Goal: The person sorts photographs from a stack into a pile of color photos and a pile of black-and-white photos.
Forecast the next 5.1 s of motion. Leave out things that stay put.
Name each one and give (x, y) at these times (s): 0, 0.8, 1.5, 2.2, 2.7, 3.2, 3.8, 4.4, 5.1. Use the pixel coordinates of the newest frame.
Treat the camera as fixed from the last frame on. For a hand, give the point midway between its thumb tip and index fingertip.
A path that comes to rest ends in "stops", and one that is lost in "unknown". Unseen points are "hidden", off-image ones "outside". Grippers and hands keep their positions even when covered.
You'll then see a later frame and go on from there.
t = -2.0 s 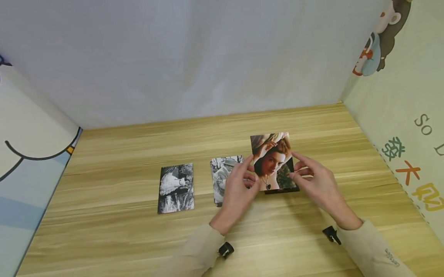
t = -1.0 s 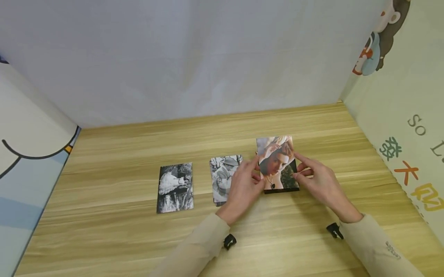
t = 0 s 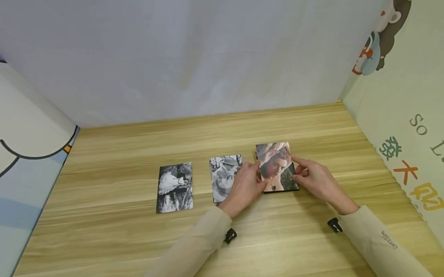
left hand: (257, 169) (257, 171) (257, 173) (260, 168) (254, 168) (236, 168) (214, 173) (213, 177) (215, 180)
right hand: (285, 165) (283, 167) (282, 166) (284, 163) (281, 160) (273, 160) (256, 168) (242, 174) (237, 177)

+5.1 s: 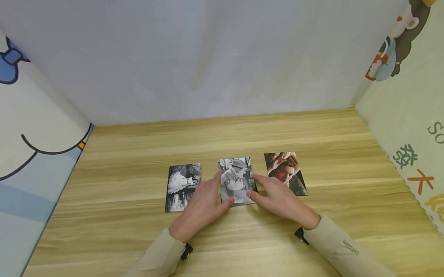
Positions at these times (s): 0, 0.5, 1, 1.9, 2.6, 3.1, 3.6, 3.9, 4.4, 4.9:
black-and-white photo of a man in a hat: (237, 180) (237, 179) (236, 177) (237, 173) (234, 170) (231, 169) (227, 168) (223, 168) (216, 168) (207, 170)
left hand: (224, 181) (225, 182) (221, 180) (217, 178) (214, 177) (213, 178) (210, 178) (205, 176) (198, 177) (191, 178)
right hand: (246, 180) (245, 181) (248, 179) (252, 178) (250, 176) (248, 176) (246, 174) (242, 174) (235, 175) (228, 175)

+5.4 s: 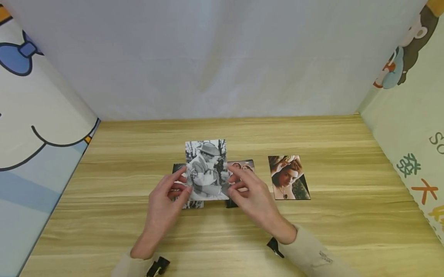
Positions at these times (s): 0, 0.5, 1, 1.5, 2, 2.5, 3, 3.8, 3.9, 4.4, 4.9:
black-and-white photo of a man in a hat: (207, 170) (198, 171) (190, 174) (185, 176) (184, 179) (185, 181) (187, 182) stops
left hand: (188, 176) (180, 177) (173, 178) (168, 181) (166, 182) (169, 182) (171, 182) (173, 184) (173, 184) (173, 185) (174, 177)
right hand: (224, 177) (217, 177) (209, 178) (204, 180) (202, 180) (203, 180) (203, 182) (202, 183) (202, 183) (203, 191) (206, 186)

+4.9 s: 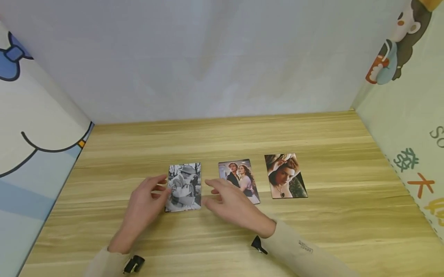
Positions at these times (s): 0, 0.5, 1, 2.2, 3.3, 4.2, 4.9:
left hand: (170, 179) (188, 175) (210, 178) (223, 183) (226, 182) (223, 178) (217, 177)
right hand: (202, 186) (217, 182) (236, 177) (249, 177) (246, 180) (247, 178) (251, 175)

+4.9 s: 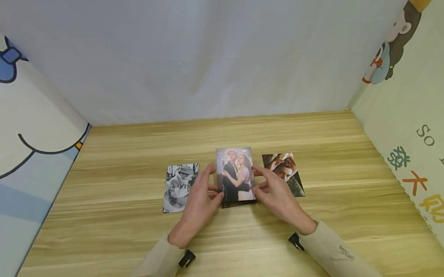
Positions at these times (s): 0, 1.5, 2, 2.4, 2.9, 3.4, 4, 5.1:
color photo of an embracing couple: (235, 175) (240, 170) (246, 168) (249, 167) (258, 165) (266, 163) (274, 165) (284, 167)
left hand: (215, 177) (220, 174) (225, 173) (229, 172) (236, 170) (244, 168) (251, 169) (262, 171)
right hand: (249, 175) (256, 172) (262, 171) (265, 170) (272, 167) (279, 166) (287, 167) (296, 168)

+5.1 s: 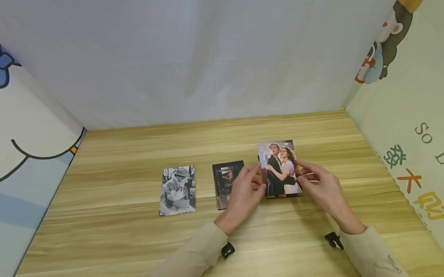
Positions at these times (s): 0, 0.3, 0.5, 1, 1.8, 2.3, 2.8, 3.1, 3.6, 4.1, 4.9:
left hand: (257, 172) (258, 173) (258, 173) (259, 174) (259, 175) (260, 176) (259, 177) (260, 182) (259, 184) (261, 172) (249, 173)
right hand: (291, 168) (292, 169) (292, 170) (292, 170) (289, 171) (289, 172) (289, 172) (288, 172) (288, 173) (291, 171) (282, 168)

